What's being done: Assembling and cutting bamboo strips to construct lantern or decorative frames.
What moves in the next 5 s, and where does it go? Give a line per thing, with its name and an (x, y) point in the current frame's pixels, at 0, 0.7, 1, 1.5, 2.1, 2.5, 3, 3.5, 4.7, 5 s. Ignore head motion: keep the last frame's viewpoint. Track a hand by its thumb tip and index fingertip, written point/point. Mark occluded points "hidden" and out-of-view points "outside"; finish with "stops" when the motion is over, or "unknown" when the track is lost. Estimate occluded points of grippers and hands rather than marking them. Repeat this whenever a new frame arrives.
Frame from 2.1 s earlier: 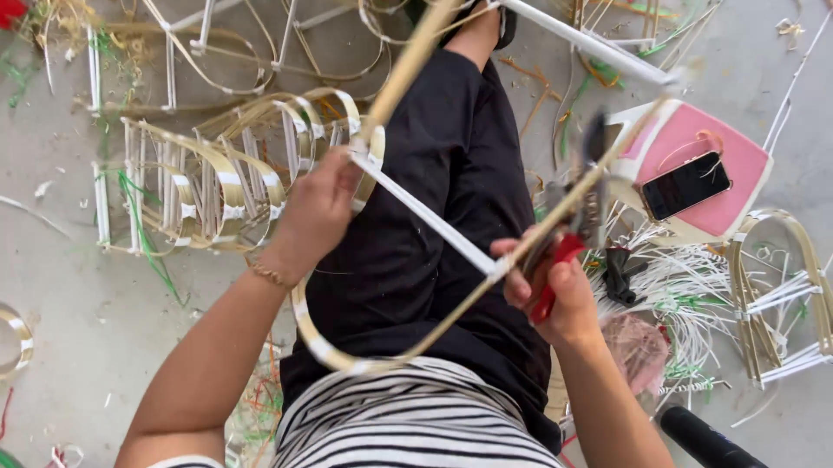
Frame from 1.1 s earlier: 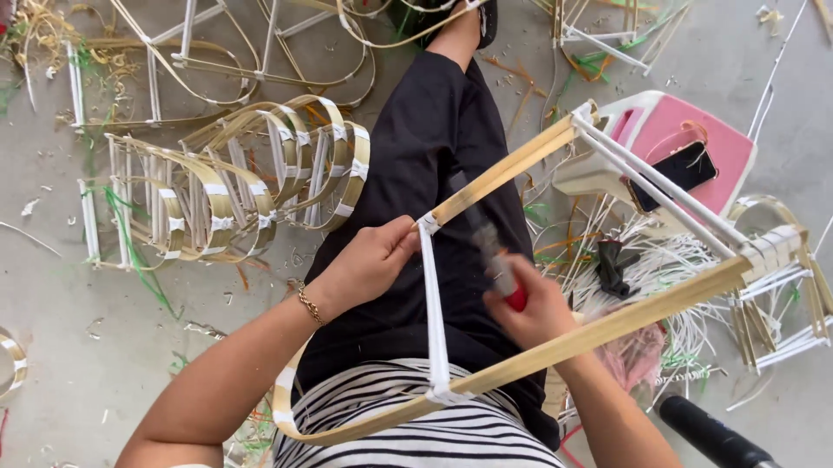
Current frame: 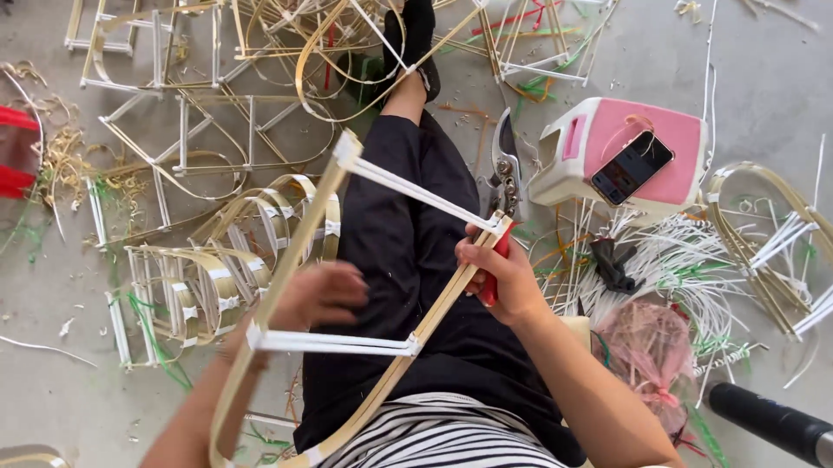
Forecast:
U-shaped bamboo frame with white crossbars: (338, 338) (327, 344) (330, 382) (360, 405) (365, 409) (341, 406) (319, 371) (353, 398) (368, 416) (232, 328)
red-handled pruning shears: (502, 202) (461, 269) (440, 299) (433, 319) (437, 327) (443, 305) (477, 228) (479, 280) (441, 310) (453, 251)
left hand: (328, 270)/(355, 274) (310, 172)/(329, 171) (361, 266)/(383, 246) (375, 302)/(388, 299) (383, 308)/(392, 311) (376, 301)/(390, 297) (288, 266)/(293, 193) (392, 292)/(417, 274) (381, 296)/(381, 312) (152, 141)/(175, 136)
right hand: (466, 251)/(469, 231) (446, 357)/(439, 302) (460, 356)/(433, 282) (465, 366)/(447, 292) (472, 372)/(447, 300) (460, 342)/(456, 315) (443, 288)/(442, 248) (496, 354)/(466, 292) (456, 345)/(448, 310) (454, 306)/(445, 265)

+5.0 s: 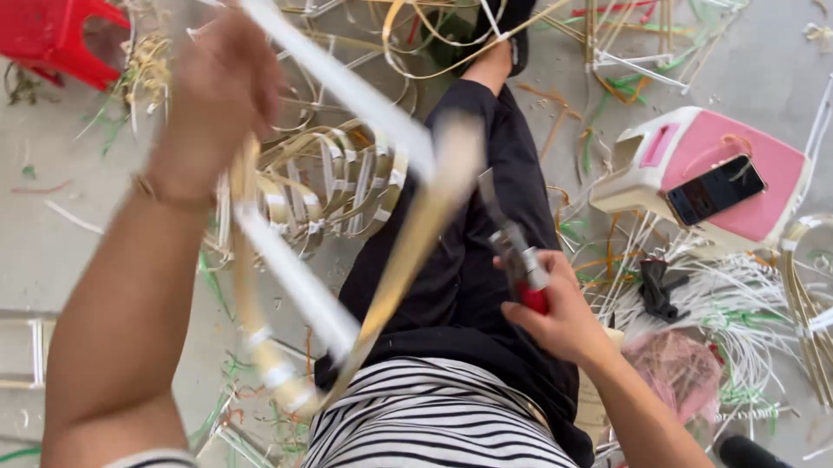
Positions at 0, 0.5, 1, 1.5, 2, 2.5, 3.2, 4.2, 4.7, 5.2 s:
U-shaped bamboo frame with white crossbars: (299, 273) (376, 187) (390, 176) (514, 138) (438, 123) (532, 210) (512, 214) (448, 264) (420, 277) (464, 289)
red-handled pruning shears: (517, 254) (453, 306) (466, 315) stops
black and red cloth glove: (659, 289) (659, 289) (659, 289) (659, 289) (646, 280) (547, 259) (573, 207) (569, 157) (526, 218) (491, 203)
left hand: (271, 75)/(294, 75) outside/(207, 21) unknown
right hand: (506, 309)/(506, 266) (477, 337)/(468, 273) (458, 293)/(456, 257) (512, 294)/(538, 245) (626, 297)/(657, 283) (561, 268)/(562, 221) (556, 193)/(547, 177) (550, 167)/(538, 163) (516, 196)/(483, 200) (494, 206)/(504, 179)

